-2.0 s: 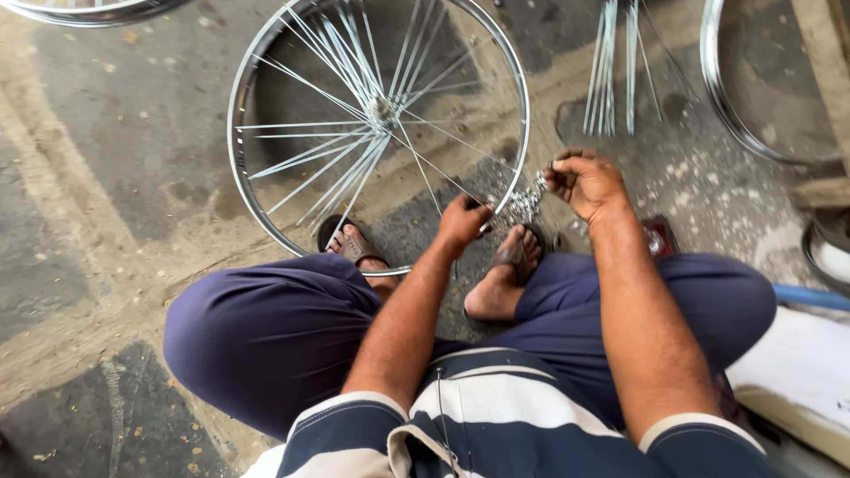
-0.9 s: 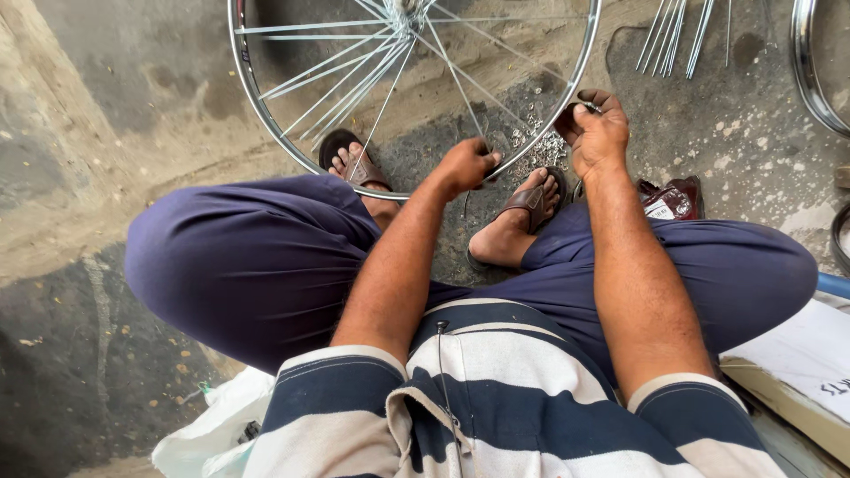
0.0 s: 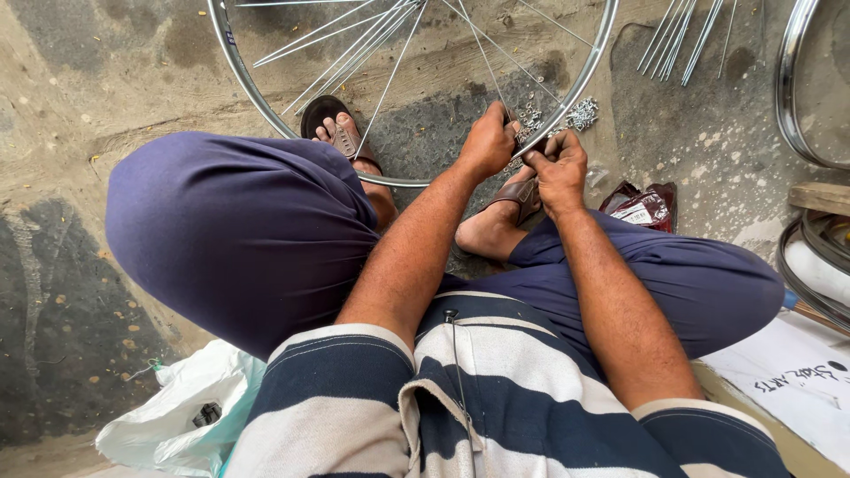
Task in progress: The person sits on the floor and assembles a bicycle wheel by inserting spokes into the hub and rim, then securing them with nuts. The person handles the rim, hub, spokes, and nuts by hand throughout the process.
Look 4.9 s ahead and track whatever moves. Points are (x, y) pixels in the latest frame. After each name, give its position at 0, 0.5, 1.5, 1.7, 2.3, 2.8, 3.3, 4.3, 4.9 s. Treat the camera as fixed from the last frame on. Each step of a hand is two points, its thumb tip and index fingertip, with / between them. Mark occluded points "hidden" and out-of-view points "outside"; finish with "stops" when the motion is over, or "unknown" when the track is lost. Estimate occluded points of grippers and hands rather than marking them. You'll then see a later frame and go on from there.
bicycle wheel with metal rim and spokes: (413, 24) (410, 20) outside outside outside stops
left hand: (516, 124)/(507, 119) (515, 123)/(506, 121) (528, 125)/(510, 101) (525, 124)/(507, 101) (522, 112)/(502, 98) (524, 124)/(513, 101) (526, 122)/(507, 100) (530, 121)/(512, 96) (524, 114)/(507, 92)
right hand: (524, 153)/(547, 152) (521, 150)/(541, 149) (528, 142)/(532, 136) (525, 143)/(531, 134) (524, 141)/(528, 135) stops

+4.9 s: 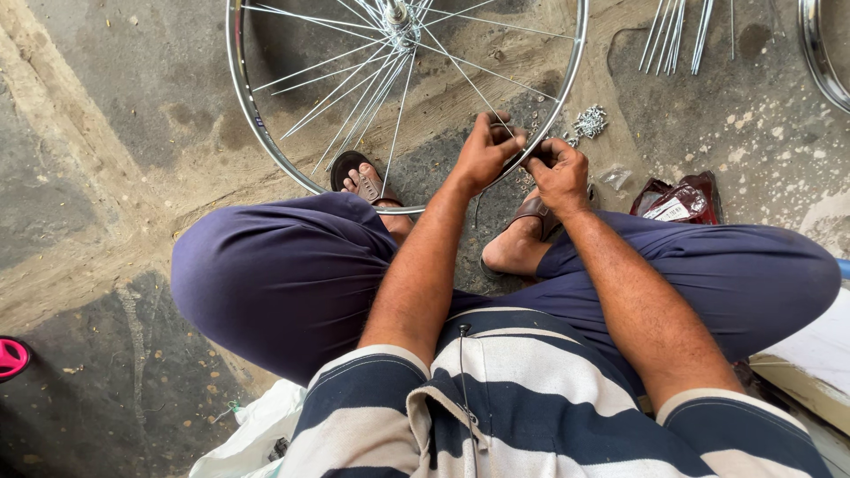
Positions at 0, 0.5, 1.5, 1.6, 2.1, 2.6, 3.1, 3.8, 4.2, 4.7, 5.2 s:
bicycle wheel with metal rim and spokes: (405, 40) (403, 40) (409, 20) (409, 21) (407, 10) (415, 11) (413, 15) (413, 13) (411, 19) (378, 50) (375, 46)
left hand: (525, 133)/(507, 116) (522, 140)/(502, 122) (391, 114)/(381, 90) (393, 107)/(386, 88) (434, 98)/(430, 100) (429, 73)/(431, 75) (367, 82)/(362, 55) (451, 52)/(453, 70) (376, 26)/(386, 19) (276, 67)/(275, 84) (420, 139)/(414, 148)
right hand: (527, 156)/(528, 153) (525, 156)/(525, 153) (530, 124)/(555, 122) (529, 124)/(555, 121) (524, 113)/(555, 110) (534, 122)/(560, 116) (526, 125)/(556, 118) (524, 116)/(553, 110) (518, 127)/(548, 114) (503, 131)/(526, 106) (483, 137)/(527, 97)

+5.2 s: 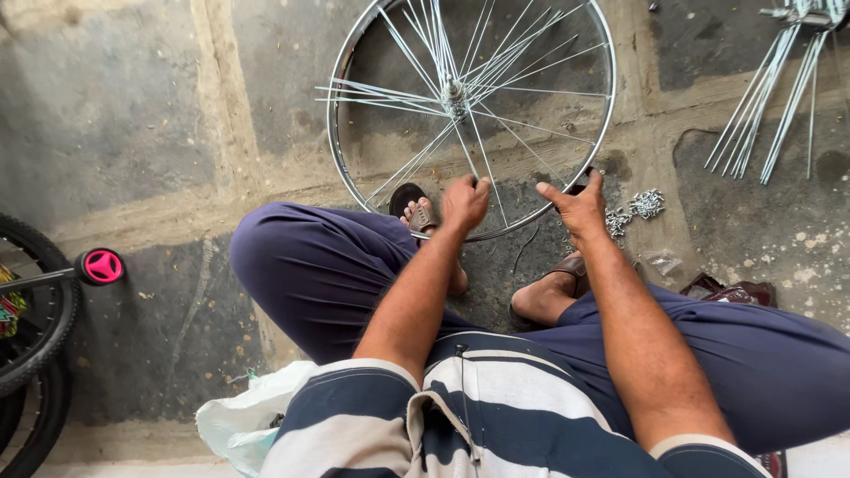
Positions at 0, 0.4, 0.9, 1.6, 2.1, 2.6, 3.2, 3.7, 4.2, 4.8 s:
left hand: (485, 180)/(478, 188) (513, 195)/(510, 195) (548, 200)/(541, 208) (555, 195)/(553, 208) (553, 192)/(551, 207) (555, 193)/(552, 207) (556, 195)/(554, 208) (558, 195)/(554, 206) (556, 200)/(555, 202) (570, 205)/(574, 198)
right hand: (540, 188)/(589, 166) (548, 197)/(585, 169) (618, 186)/(630, 176) (596, 201)/(602, 205) (633, 202)/(633, 199) (654, 212)/(650, 215) (643, 206)/(645, 213) (654, 210)/(651, 208) (637, 206)/(641, 213) (579, 195)/(580, 198)

